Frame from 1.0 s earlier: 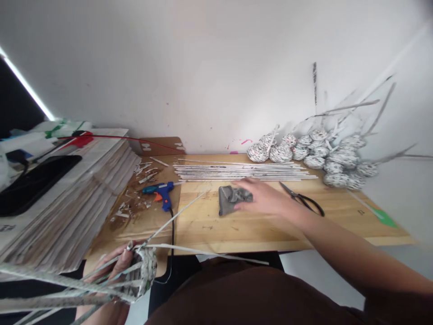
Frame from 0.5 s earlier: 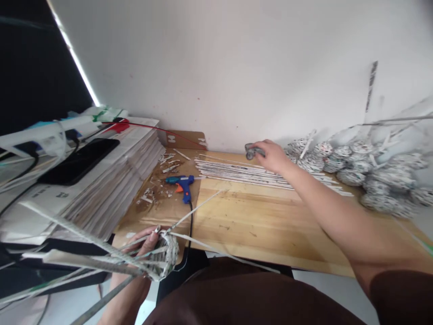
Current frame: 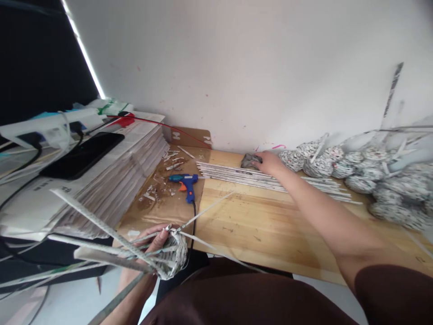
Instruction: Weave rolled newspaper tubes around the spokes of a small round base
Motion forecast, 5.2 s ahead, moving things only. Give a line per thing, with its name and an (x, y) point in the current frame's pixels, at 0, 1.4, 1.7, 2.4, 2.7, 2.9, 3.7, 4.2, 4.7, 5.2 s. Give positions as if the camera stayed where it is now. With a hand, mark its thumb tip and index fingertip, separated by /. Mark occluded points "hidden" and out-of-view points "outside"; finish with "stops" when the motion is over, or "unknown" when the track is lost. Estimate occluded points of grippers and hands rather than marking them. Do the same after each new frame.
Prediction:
woven newspaper base with spokes: (172, 254) (176, 270) (175, 266) (170, 274) (178, 267) (178, 269) (175, 275) (174, 281) (176, 280) (179, 282)
rolled newspaper tube: hidden hidden (291, 191) (258, 186) (281, 208) (279, 225) (276, 223) (276, 225) (276, 228) (277, 237)
left hand: (170, 229)/(168, 227) (176, 242)/(178, 238) (177, 239)/(179, 236) (171, 241)/(172, 241) (177, 243)/(177, 239) (176, 244)/(177, 241) (175, 247)/(177, 242) (180, 251)/(178, 246) (180, 249)/(180, 244) (183, 254)/(182, 245)
right hand: (253, 162)/(252, 157) (232, 177)/(229, 179) (229, 174)/(223, 174) (212, 192)/(209, 193) (219, 223)/(209, 222) (225, 241)/(213, 240) (224, 238)/(213, 237) (225, 245)/(212, 243) (223, 246)/(214, 243) (218, 255)/(195, 253)

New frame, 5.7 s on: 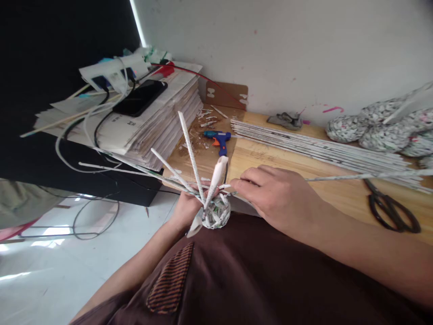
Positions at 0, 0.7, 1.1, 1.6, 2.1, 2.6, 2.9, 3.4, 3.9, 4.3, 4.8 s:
woven newspaper base with spokes: (216, 210) (214, 212) (217, 213) (210, 207) (221, 213) (223, 213) (224, 214) (224, 213) (220, 210) (226, 216) (226, 210)
rolled newspaper tube: (325, 178) (324, 177) (326, 178) (332, 180) (334, 178) (328, 181) (327, 180) (325, 185) (328, 183) (329, 197) (339, 210)
left hand: (219, 190)/(217, 187) (223, 191)/(220, 189) (221, 192)/(219, 189) (215, 187)/(215, 186) (224, 190)/(225, 188) (227, 190)/(226, 188) (228, 190)/(229, 187) (231, 191)/(230, 189) (224, 188)/(225, 186) (229, 194)/(232, 191) (231, 188)/(230, 187)
right hand: (248, 189)/(235, 189) (247, 190)/(230, 188) (246, 192)/(232, 191) (241, 183)/(240, 185) (239, 182)/(238, 184) (236, 183)/(235, 183) (239, 180)/(236, 184) (236, 180)/(236, 182) (238, 182)/(238, 187) (241, 183)/(243, 183) (241, 182)/(237, 178)

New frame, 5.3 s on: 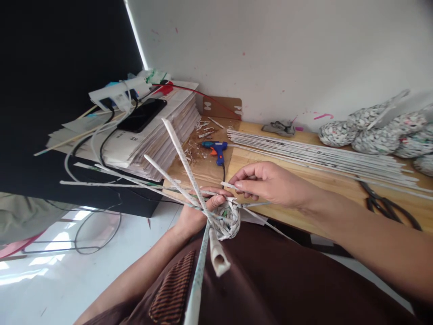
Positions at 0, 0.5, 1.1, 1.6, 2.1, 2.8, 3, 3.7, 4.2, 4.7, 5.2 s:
rolled newspaper tube: (318, 209) (319, 195) (316, 207) (310, 198) (315, 189) (320, 183) (325, 185) (332, 184) (332, 183) (330, 183) (334, 179)
right hand: (234, 185)/(228, 189) (231, 192)/(225, 195) (236, 194)/(222, 195) (235, 196)/(222, 199) (240, 197)/(224, 200) (237, 190)/(234, 194) (250, 186)/(246, 192) (257, 198)/(249, 201) (259, 198)/(249, 200) (254, 200)/(251, 204) (254, 199)/(247, 200)

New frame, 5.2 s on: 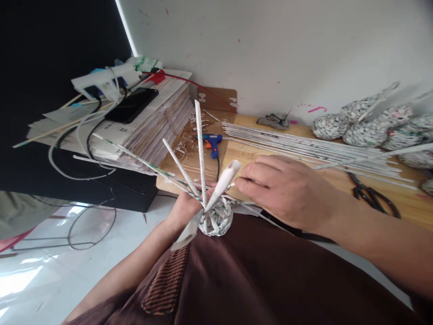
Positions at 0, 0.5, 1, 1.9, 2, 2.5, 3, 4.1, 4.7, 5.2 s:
rolled newspaper tube: (323, 167) (323, 168) (323, 167) (325, 170) (326, 170) (319, 175) (313, 177) (304, 187) (306, 176) (308, 184)
left hand: (221, 190)/(219, 187) (222, 190)/(220, 187) (226, 189)/(226, 189) (224, 189)/(221, 189) (224, 189)/(222, 188) (224, 189)/(221, 189) (221, 188)/(220, 188) (216, 181)/(213, 180) (210, 179)/(210, 179) (217, 181)/(215, 185)
right hand: (247, 189)/(240, 190) (245, 186)/(244, 190) (247, 186)/(247, 192) (246, 187)/(246, 191) (246, 186)/(245, 190) (244, 191)/(240, 194) (240, 187)/(236, 189) (217, 179)/(211, 179) (225, 185)/(210, 180) (227, 182)/(214, 185)

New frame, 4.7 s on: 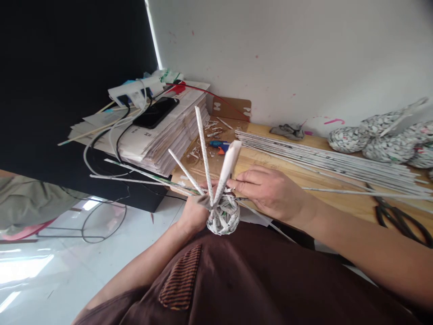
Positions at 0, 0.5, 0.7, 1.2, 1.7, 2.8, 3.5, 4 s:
rolled newspaper tube: (325, 190) (327, 197) (327, 199) (324, 188) (322, 195) (319, 187) (324, 194) (322, 195)
left hand: (224, 185)/(223, 185) (231, 188)/(228, 191) (234, 190)/(231, 191) (236, 192)/(234, 192) (233, 191)/(229, 190) (229, 187)/(227, 192) (235, 191)/(233, 193) (233, 193)/(233, 192)
right hand: (240, 192)/(225, 186) (243, 189)/(229, 191) (240, 188)/(234, 188) (245, 190)/(242, 193) (240, 189)/(233, 191) (241, 195)/(228, 195) (241, 191)/(237, 192) (247, 190)/(243, 194)

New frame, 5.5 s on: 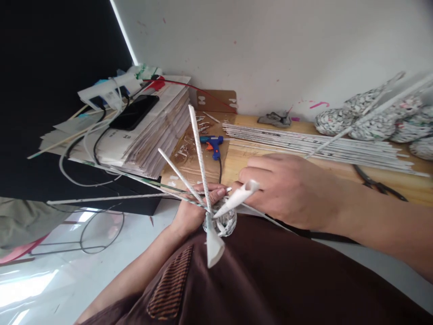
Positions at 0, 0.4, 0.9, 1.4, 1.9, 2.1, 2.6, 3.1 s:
woven newspaper base with spokes: (221, 218) (220, 218) (220, 219) (220, 220) (215, 220) (216, 212) (220, 207) (212, 202)
rolled newspaper tube: (318, 150) (318, 146) (318, 151) (316, 152) (341, 160) (362, 166) (317, 157) (312, 157)
left hand: (226, 189)/(226, 190) (227, 190)/(227, 190) (229, 191)/(228, 190) (229, 192)/(229, 194) (220, 190)/(218, 192) (221, 188)/(220, 189) (225, 182)/(222, 183) (216, 179)/(215, 180)
right hand: (243, 191)/(249, 199) (242, 188)/(249, 199) (246, 188)/(250, 197) (243, 191)/(247, 202) (257, 182)/(255, 186) (281, 168)/(280, 171) (250, 153)/(247, 156) (246, 143)/(244, 144)

